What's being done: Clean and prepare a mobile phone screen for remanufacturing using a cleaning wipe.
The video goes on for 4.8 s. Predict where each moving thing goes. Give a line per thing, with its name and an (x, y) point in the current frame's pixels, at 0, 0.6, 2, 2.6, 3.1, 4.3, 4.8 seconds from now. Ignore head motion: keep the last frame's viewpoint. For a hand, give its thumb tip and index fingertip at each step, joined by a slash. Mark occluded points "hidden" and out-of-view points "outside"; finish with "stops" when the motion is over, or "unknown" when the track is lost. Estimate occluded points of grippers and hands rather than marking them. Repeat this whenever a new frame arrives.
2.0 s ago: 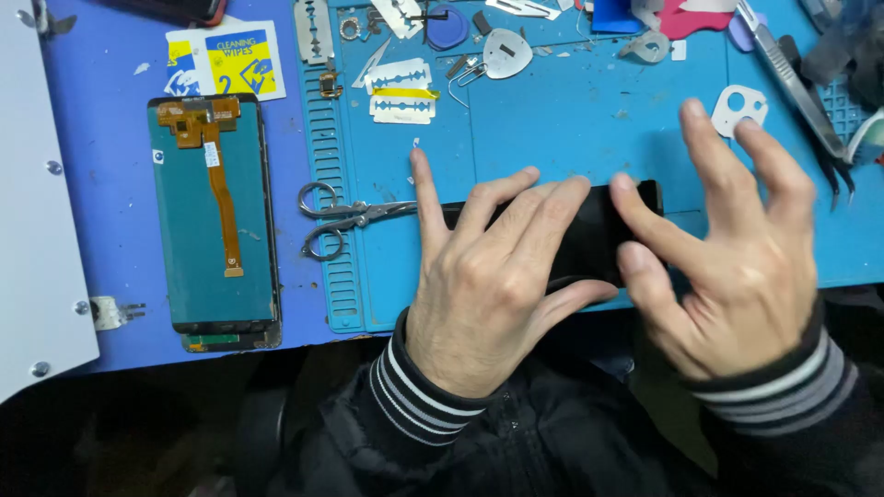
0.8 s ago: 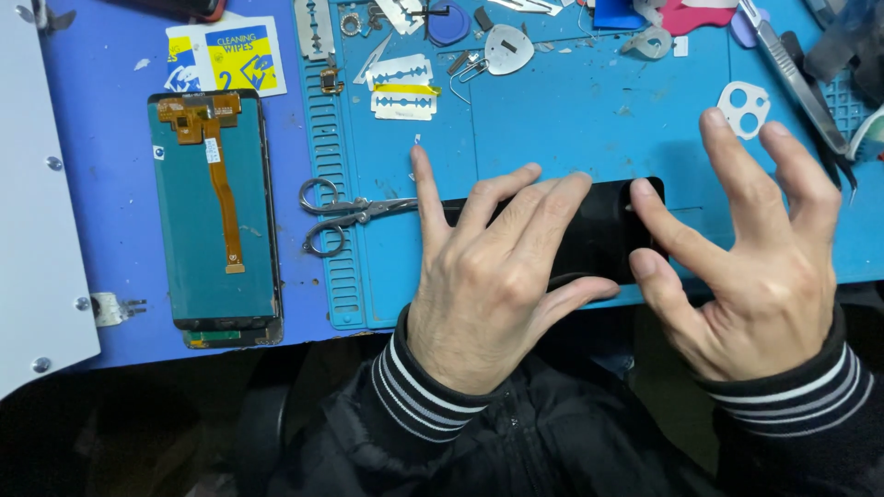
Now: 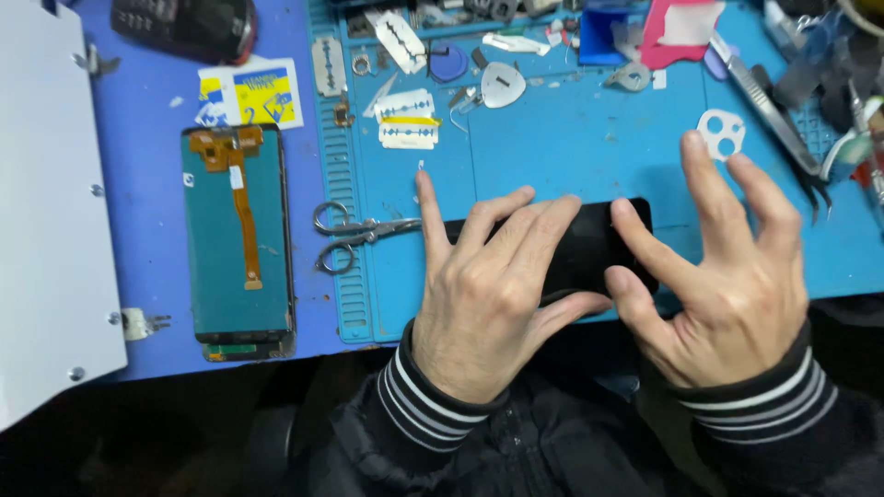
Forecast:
black phone screen panel: (580, 251) (583, 274) (577, 266) (580, 270) (579, 258) stops
left hand: (606, 304)/(572, 198) (626, 322)/(574, 227) (623, 308)/(577, 216) (616, 322)/(572, 221) (605, 307)/(571, 213) (610, 303)/(575, 208) (614, 309)/(575, 211)
right hand: (615, 267)/(621, 207) (634, 305)/(615, 255) (600, 269)/(605, 210) (617, 307)/(620, 249) (615, 286)/(617, 228) (614, 276)/(616, 220) (677, 324)/(668, 279)

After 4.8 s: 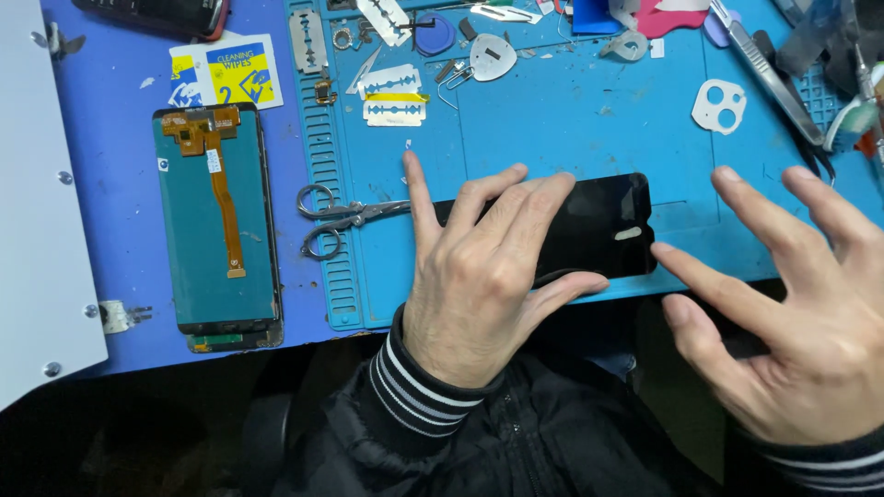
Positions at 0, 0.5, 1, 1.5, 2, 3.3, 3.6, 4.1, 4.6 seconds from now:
black phone screen panel: (576, 232) (583, 266) (582, 242) (589, 251) (584, 253) (572, 231) (576, 237) stops
small grey wad of adhesive residue: hidden hidden hidden hidden hidden (608, 221) (620, 239) stops
left hand: (609, 280)/(565, 176) (615, 302)/(578, 219) (618, 291)/(576, 192) (636, 303)/(581, 197) (628, 306)/(574, 198) (600, 284)/(564, 179) (611, 287)/(564, 184) (601, 293)/(567, 184) (612, 289)/(566, 189)
right hand: (676, 293)/(666, 248) (590, 298)/(611, 208) (605, 276)/(620, 201) (624, 318)/(619, 253) (602, 317)/(619, 234) (606, 272)/(620, 208) (630, 299)/(628, 246) (609, 275)/(616, 217) (620, 290)/(620, 231)

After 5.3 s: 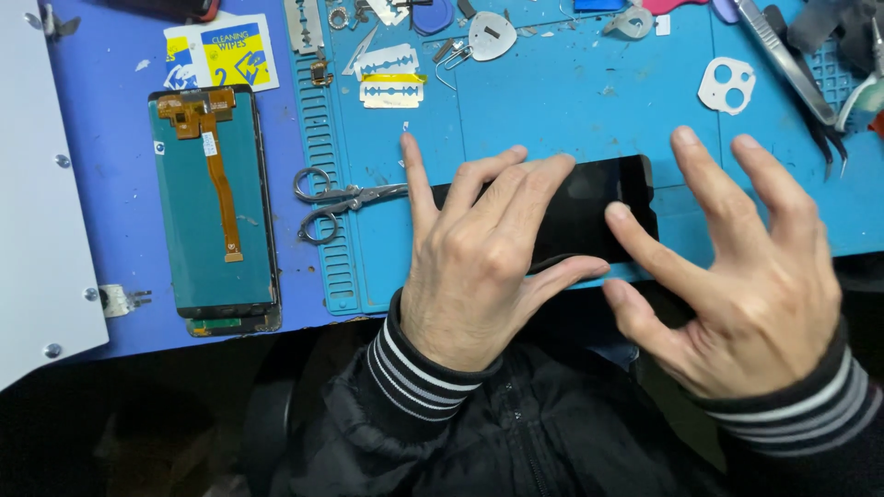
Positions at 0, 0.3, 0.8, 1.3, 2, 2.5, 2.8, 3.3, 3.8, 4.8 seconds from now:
right hand: (606, 283)/(615, 211) (617, 289)/(619, 234) (588, 276)/(595, 202) (623, 300)/(615, 240) (618, 292)/(613, 228) (619, 282)/(613, 225) (622, 289)/(617, 243) (596, 273)/(608, 207) (590, 248)/(600, 177) (595, 295)/(608, 213)

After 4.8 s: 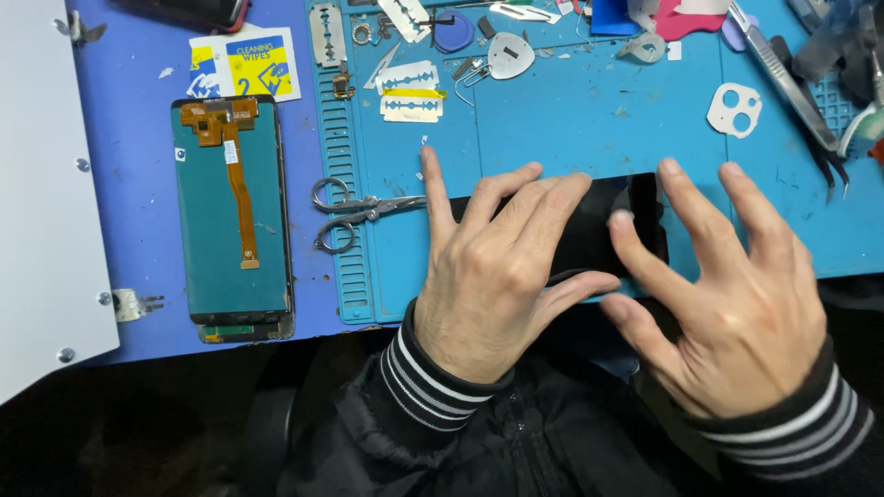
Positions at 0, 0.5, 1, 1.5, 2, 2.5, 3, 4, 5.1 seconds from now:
left hand: (619, 283)/(583, 177) (617, 265)/(581, 178) (613, 288)/(580, 178) (615, 272)/(586, 177) (614, 275)/(584, 180) (614, 287)/(582, 179) (614, 272)/(585, 177) (619, 277)/(586, 178) (612, 275)/(582, 178)
right hand: (605, 302)/(618, 222) (593, 253)/(611, 184) (624, 283)/(625, 236) (599, 256)/(611, 186) (602, 250)/(615, 181) (625, 273)/(626, 222) (588, 239)/(606, 173) (607, 252)/(611, 188) (601, 246)/(603, 187)

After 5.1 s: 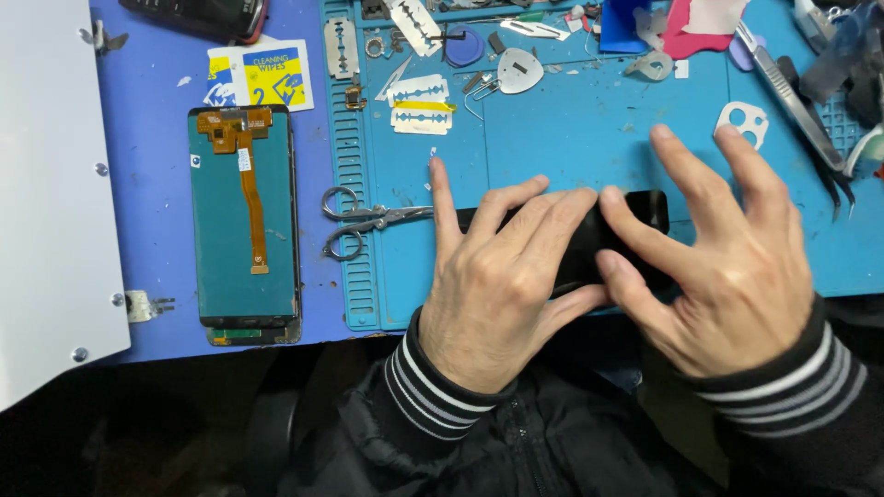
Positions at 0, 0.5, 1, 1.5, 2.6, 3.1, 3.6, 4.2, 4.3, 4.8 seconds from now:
small grey wad of adhesive residue: hidden hidden (629, 204) (622, 200) (627, 215) (599, 202) (598, 204) (597, 207) (599, 211) hidden
right hand: (606, 257)/(609, 200) (593, 252)/(593, 191) (637, 262)/(634, 218) (621, 248)/(633, 190) (636, 210)/(642, 202) (615, 192)/(617, 192) (598, 236)/(600, 178) (622, 251)/(611, 205) (622, 253)/(614, 210) (595, 241)/(595, 189)

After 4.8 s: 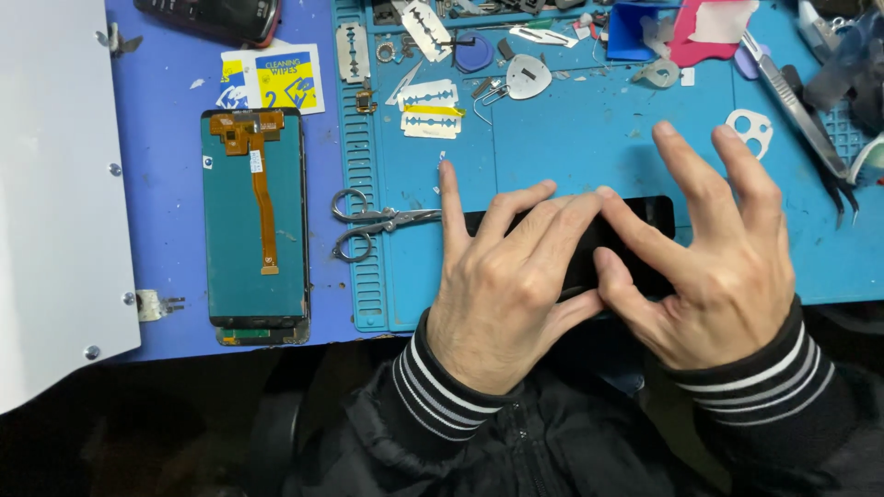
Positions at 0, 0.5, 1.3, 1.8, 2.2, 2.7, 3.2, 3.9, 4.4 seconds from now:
left hand: (618, 280)/(598, 191) (616, 302)/(597, 199) (621, 301)/(600, 197) (621, 302)/(599, 198) (623, 289)/(602, 197) (624, 286)/(601, 199) (621, 297)/(599, 198) (617, 280)/(604, 195) (620, 280)/(602, 201)
right hand: (603, 244)/(604, 193) (625, 270)/(616, 218) (634, 277)/(624, 228) (631, 288)/(636, 236) (596, 244)/(601, 181) (612, 255)/(603, 207) (633, 276)/(614, 229) (597, 255)/(602, 197) (609, 260)/(605, 208)

